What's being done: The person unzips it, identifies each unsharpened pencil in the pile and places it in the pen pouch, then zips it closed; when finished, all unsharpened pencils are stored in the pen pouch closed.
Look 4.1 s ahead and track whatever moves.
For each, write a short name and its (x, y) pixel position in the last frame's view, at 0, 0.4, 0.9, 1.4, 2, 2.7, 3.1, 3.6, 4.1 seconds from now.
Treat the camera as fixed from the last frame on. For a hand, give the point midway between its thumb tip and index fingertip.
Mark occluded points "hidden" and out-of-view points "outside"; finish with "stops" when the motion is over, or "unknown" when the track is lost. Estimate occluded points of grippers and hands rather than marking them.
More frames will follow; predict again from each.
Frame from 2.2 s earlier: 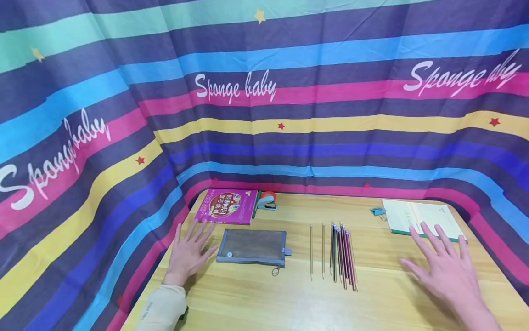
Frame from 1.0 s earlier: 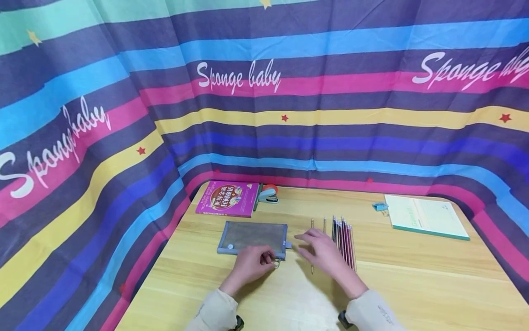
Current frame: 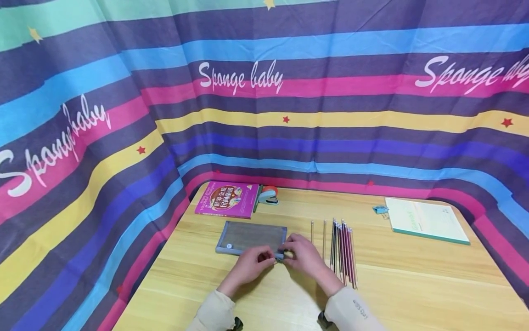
gray mesh zipper pen pouch: (251, 239) (252, 238) (253, 239) (253, 239) (254, 238) (260, 238) (264, 237) (269, 236) (269, 235)
left hand: (274, 264) (274, 262) (274, 259) (272, 259) (265, 257) (249, 254) (239, 252) (227, 251) (225, 251)
right hand: (280, 258) (279, 259) (282, 258) (283, 258) (284, 257) (291, 255) (295, 252) (304, 250) (304, 249)

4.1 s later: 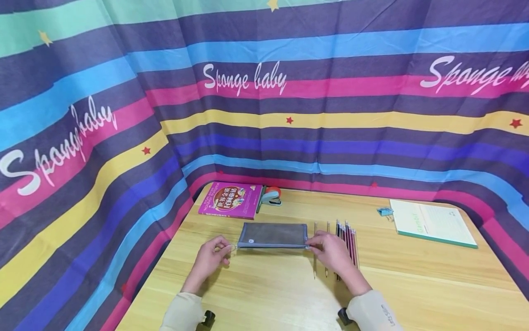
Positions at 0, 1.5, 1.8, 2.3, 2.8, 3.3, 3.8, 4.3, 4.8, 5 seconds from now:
gray mesh zipper pen pouch: (272, 236) (273, 239) (273, 240) (272, 240) (269, 243) (269, 246) (269, 250) (264, 251) stops
left hand: (228, 251) (246, 252) (261, 257) (265, 255) (266, 254) (266, 258) (266, 259) (267, 258) (270, 254) (272, 253)
right hand: (307, 250) (306, 250) (305, 250) (305, 250) (304, 250) (304, 250) (311, 245) (337, 236) (360, 241) (362, 244)

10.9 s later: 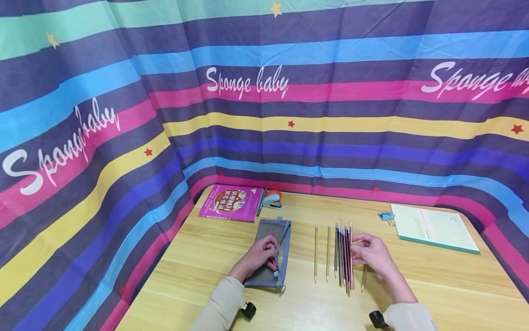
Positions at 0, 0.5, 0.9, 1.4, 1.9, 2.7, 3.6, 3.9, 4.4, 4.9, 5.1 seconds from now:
red striped unsharpened pencil: (350, 257) (334, 254) (321, 249) (307, 247) (299, 246) (292, 251) (287, 254) stops
right hand: (351, 248) (336, 244) (324, 240) (311, 238) (304, 238) (294, 246) (287, 250) (287, 250) (288, 250) (319, 240) (345, 242)

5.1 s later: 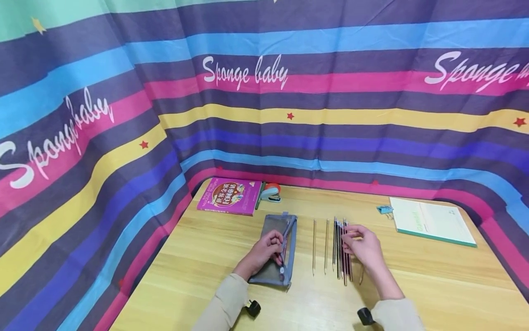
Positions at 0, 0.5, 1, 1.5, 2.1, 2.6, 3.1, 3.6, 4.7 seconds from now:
right hand: (344, 236) (352, 246) (354, 248) (353, 245) (352, 244) (352, 244) (353, 243) (352, 244) (349, 239)

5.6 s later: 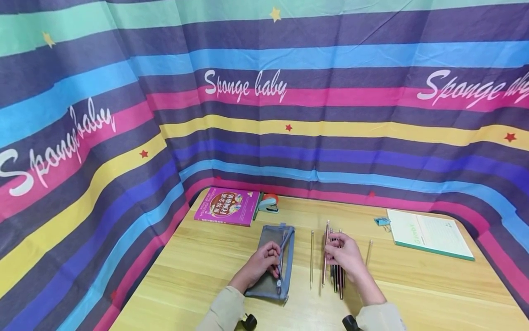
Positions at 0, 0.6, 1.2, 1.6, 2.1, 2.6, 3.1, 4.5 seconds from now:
red striped unsharpened pencil: (326, 254) (306, 254) (297, 253) (296, 254) (290, 253) (286, 257) (285, 259) hidden
right hand: (327, 245) (308, 246) (300, 247) (298, 249) (290, 253) (287, 255) (287, 256) (310, 245)

